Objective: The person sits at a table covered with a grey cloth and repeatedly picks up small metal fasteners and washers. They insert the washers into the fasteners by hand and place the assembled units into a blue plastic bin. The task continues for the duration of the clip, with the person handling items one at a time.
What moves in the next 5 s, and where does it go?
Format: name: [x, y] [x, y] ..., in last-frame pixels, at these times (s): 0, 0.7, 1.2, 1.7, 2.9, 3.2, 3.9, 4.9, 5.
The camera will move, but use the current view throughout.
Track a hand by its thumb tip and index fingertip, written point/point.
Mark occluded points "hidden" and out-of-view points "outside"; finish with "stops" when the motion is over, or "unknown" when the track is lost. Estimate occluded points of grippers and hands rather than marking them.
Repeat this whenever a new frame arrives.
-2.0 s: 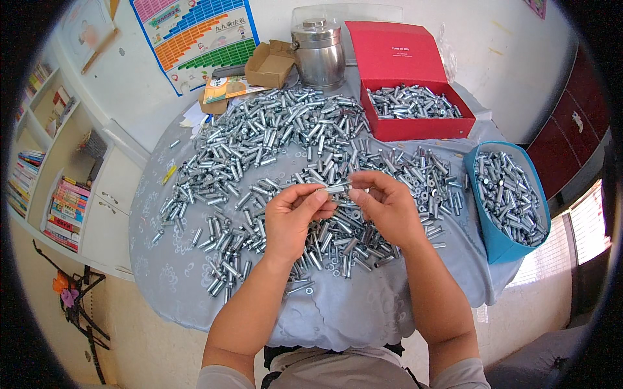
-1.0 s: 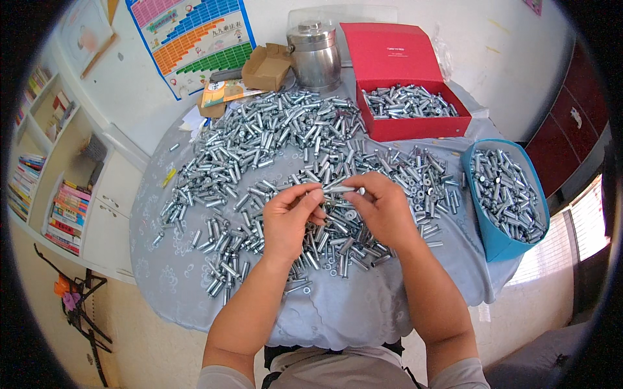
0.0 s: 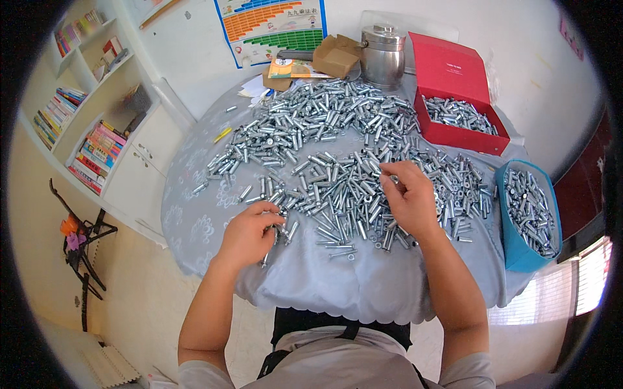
silver sleeve anchor bolt: hidden [300, 212] [383, 172] [390, 175] [386, 176] [379, 174] [406, 168] hidden hidden
left hand: [272, 227]/[280, 221] [294, 218]/[296, 210] [373, 180]/[375, 169] [377, 178]/[379, 171] [373, 168]/[374, 179] [367, 164]/[368, 177] [375, 174]/[376, 174] [295, 233]/[288, 225] [297, 231]/[289, 225]
right hand: [386, 180]/[385, 168] [367, 201]/[368, 196] [400, 171]/[393, 180] [404, 176]/[401, 170] [403, 186]/[403, 175] [406, 182]/[404, 168] [412, 178]/[413, 165] [382, 184]/[380, 173] [378, 187]/[376, 177]

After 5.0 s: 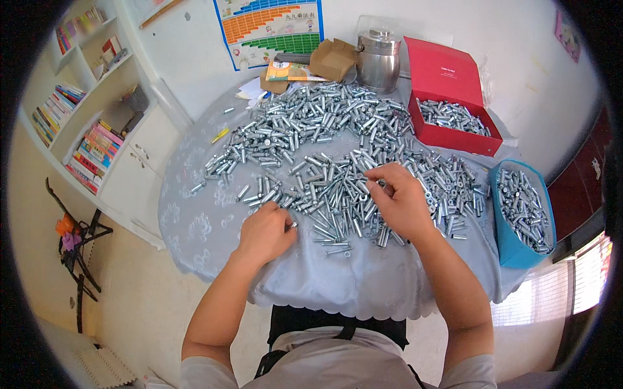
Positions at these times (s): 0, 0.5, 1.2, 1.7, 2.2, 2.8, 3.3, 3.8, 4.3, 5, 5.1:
silver sleeve anchor bolt: [293, 225] [371, 170] [382, 175] [383, 175] [383, 174] [377, 171] [377, 172] [381, 167] [399, 169] hidden hidden
left hand: [293, 230]/[286, 224] [361, 172]/[361, 161] unknown
right hand: [373, 186]/[371, 176] [390, 171]/[383, 179] [394, 177]/[390, 174] [394, 179]/[393, 171] [394, 179]/[392, 172] [394, 182]/[394, 168] [395, 182]/[392, 172] [398, 175]/[397, 162] [405, 176]/[406, 165] [403, 166]/[402, 160] [393, 169]/[391, 163]

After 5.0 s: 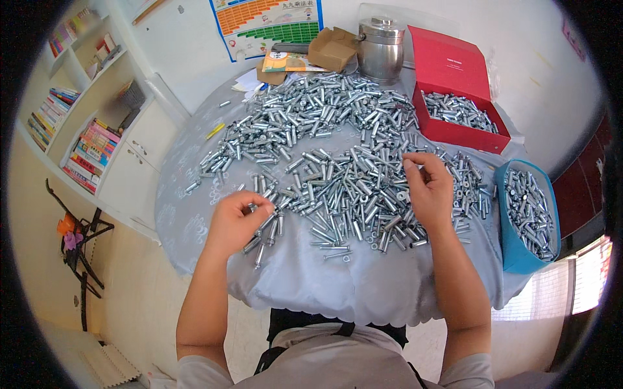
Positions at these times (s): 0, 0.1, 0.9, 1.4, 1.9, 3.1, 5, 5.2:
silver sleeve anchor bolt: hidden hidden [365, 169] [389, 174] [388, 176] [379, 172] hidden hidden
left hand: [269, 208]/[268, 204] [272, 228]/[266, 221] [354, 171]/[355, 161] [376, 173]/[378, 169] [376, 176]/[378, 171] [367, 163]/[368, 175] [295, 233]/[283, 225] [293, 232]/[282, 228]
right hand: [407, 165]/[406, 159] [396, 169]/[395, 162] [382, 177]/[372, 189] [402, 174]/[399, 171] [402, 174]/[397, 174] [405, 179]/[406, 166] [390, 171]/[389, 164] [389, 172]/[389, 165]

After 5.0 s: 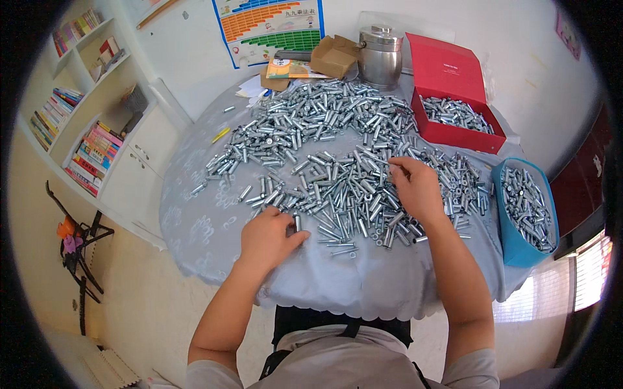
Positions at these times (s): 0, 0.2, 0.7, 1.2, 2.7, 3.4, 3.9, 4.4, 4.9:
silver sleeve anchor bolt: [298, 223] [296, 222] [375, 178] [389, 171] [387, 172] [387, 167] [394, 175] [414, 159] hidden
left hand: [301, 233]/[288, 225] [299, 232]/[287, 228] [367, 182]/[368, 176] [379, 170]/[380, 168] [376, 161]/[375, 179] [377, 166]/[377, 165] [383, 171]/[382, 171] [369, 164]/[370, 159] [290, 174]/[287, 169]
right hand: [391, 171]/[390, 165] [391, 171]/[390, 165] [389, 176]/[385, 186] [402, 172]/[399, 169] [406, 182]/[405, 169] [406, 176]/[402, 161] [401, 181]/[400, 168] [417, 169]/[417, 159] [399, 170]/[397, 162]

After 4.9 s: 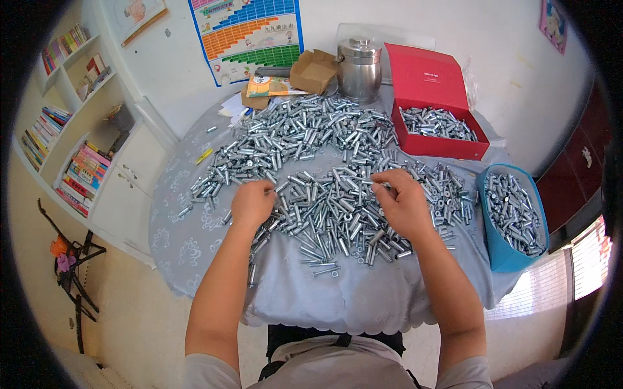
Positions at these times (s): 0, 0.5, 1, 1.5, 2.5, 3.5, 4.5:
silver sleeve anchor bolt: hidden [299, 178] [362, 197] [369, 193] [369, 194] [392, 179] hidden
left hand: [273, 194]/[270, 189] [288, 181]/[289, 176] [354, 203]/[357, 175] [358, 198]/[360, 189] [358, 195]/[359, 192] [356, 192]/[358, 185] [238, 240]/[238, 236]
right hand: [378, 188]/[377, 180] [373, 192]/[371, 184] [379, 191]/[377, 187] [385, 190]/[379, 190] [382, 200]/[381, 190] [398, 187]/[399, 175] [339, 211]/[338, 199]

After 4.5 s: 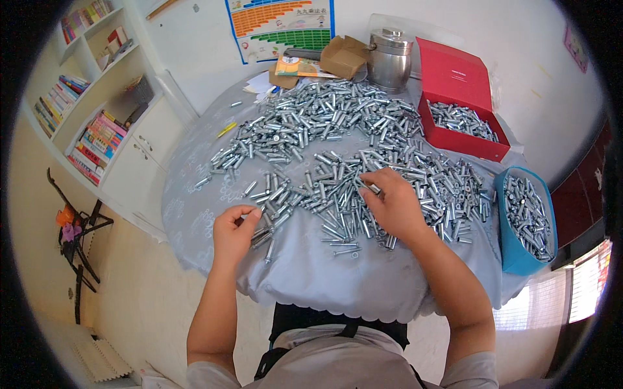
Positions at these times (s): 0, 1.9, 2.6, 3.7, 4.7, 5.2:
silver sleeve anchor bolt: hidden [317, 205] [388, 184] [393, 178] [384, 173] [398, 174]
left hand: [259, 213]/[258, 210] [324, 212]/[327, 198] [386, 191]/[388, 178] [382, 177]/[384, 172] [374, 163]/[374, 179] [376, 168]/[379, 168]
right hand: [365, 192]/[365, 180] [381, 195]/[384, 192] [399, 180]/[397, 178] [403, 181]/[399, 175] [411, 174]/[413, 162] [409, 181]/[411, 171]

